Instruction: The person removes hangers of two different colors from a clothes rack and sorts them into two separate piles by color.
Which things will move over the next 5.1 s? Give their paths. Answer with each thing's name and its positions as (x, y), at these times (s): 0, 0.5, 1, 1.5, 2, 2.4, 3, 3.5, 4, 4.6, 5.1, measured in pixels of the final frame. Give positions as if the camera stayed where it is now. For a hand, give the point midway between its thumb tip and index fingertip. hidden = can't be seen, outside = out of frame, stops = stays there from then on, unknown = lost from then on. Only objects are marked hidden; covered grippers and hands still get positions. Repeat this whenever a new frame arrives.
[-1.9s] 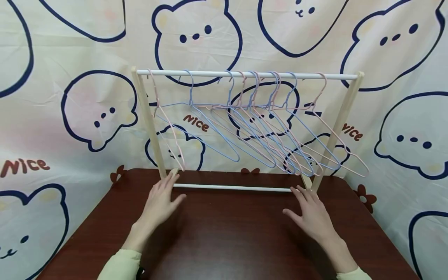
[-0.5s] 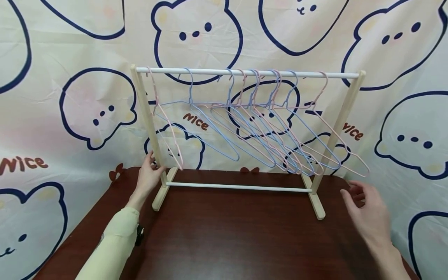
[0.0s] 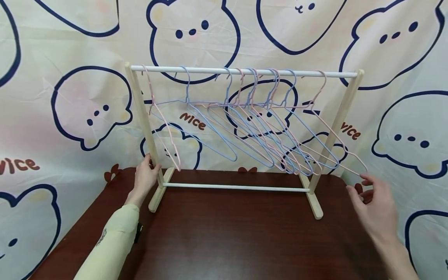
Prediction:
pink wire hanger: (318, 127) (318, 127) (318, 127) (317, 128) (318, 129) (329, 130) (338, 142) (339, 157) (338, 172) (319, 191) (300, 204)
right hand: (351, 182) (357, 172) (348, 165) (341, 161) (345, 163) (353, 164) (364, 184) (365, 198) (372, 216) (361, 232) (341, 238)

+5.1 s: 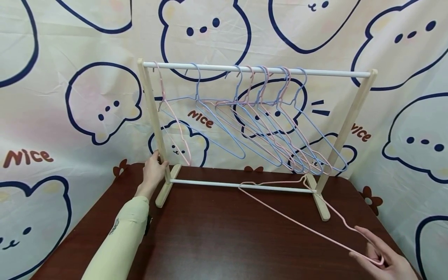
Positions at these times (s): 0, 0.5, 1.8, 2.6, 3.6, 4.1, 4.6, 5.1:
pink wire hanger: (308, 204) (290, 216) (278, 229) stops
right hand: (349, 240) (334, 242) (323, 257) (324, 226) (332, 167) (324, 159) stops

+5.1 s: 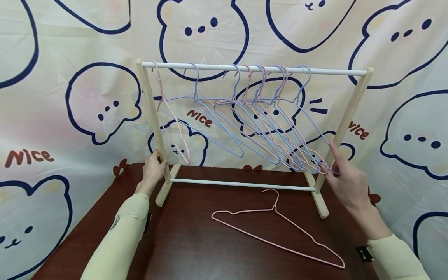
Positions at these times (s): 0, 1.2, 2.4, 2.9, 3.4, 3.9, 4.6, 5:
blue wire hanger: (303, 129) (317, 132) (298, 164) (282, 179) (256, 193) (236, 212) (211, 233) (204, 237)
right hand: (320, 155) (337, 167) (321, 197) (307, 205) (289, 218) (269, 232) (247, 243) (240, 247)

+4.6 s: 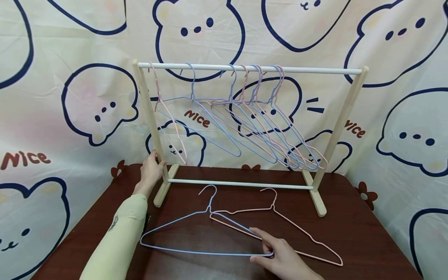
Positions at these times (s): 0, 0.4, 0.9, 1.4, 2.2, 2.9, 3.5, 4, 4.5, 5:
blue wire hanger: (209, 233) (202, 238) (201, 243) stops
right hand: (245, 243) (238, 247) (238, 256) (241, 260) (254, 224) (285, 186) (301, 167) (305, 165) (309, 160) (302, 153)

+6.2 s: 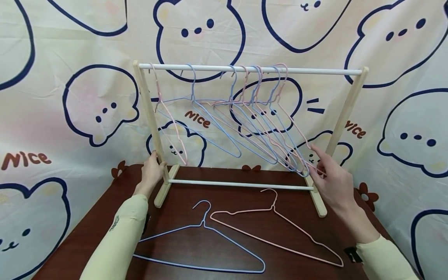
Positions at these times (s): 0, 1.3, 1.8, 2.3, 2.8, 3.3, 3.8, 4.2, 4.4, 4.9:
pink wire hanger: (283, 125) (287, 125) (287, 124) (298, 121) (313, 136) (317, 155) (307, 176) (290, 194) (285, 201) (280, 214)
right hand: (305, 156) (310, 158) (312, 157) (319, 158) (333, 175) (337, 191) (331, 205) (324, 217) (321, 223) (316, 233)

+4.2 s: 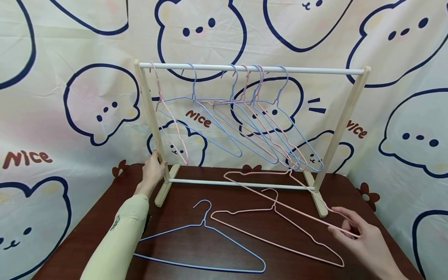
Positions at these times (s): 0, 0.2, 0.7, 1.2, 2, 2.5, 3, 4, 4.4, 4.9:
pink wire hanger: (291, 194) (286, 201) (281, 214) (279, 218) (279, 223) (278, 223) (278, 225) (280, 229) stops
right hand: (325, 217) (322, 223) (317, 233) (318, 237) (317, 253) (316, 255) (318, 256) (317, 205) (314, 180) (310, 165)

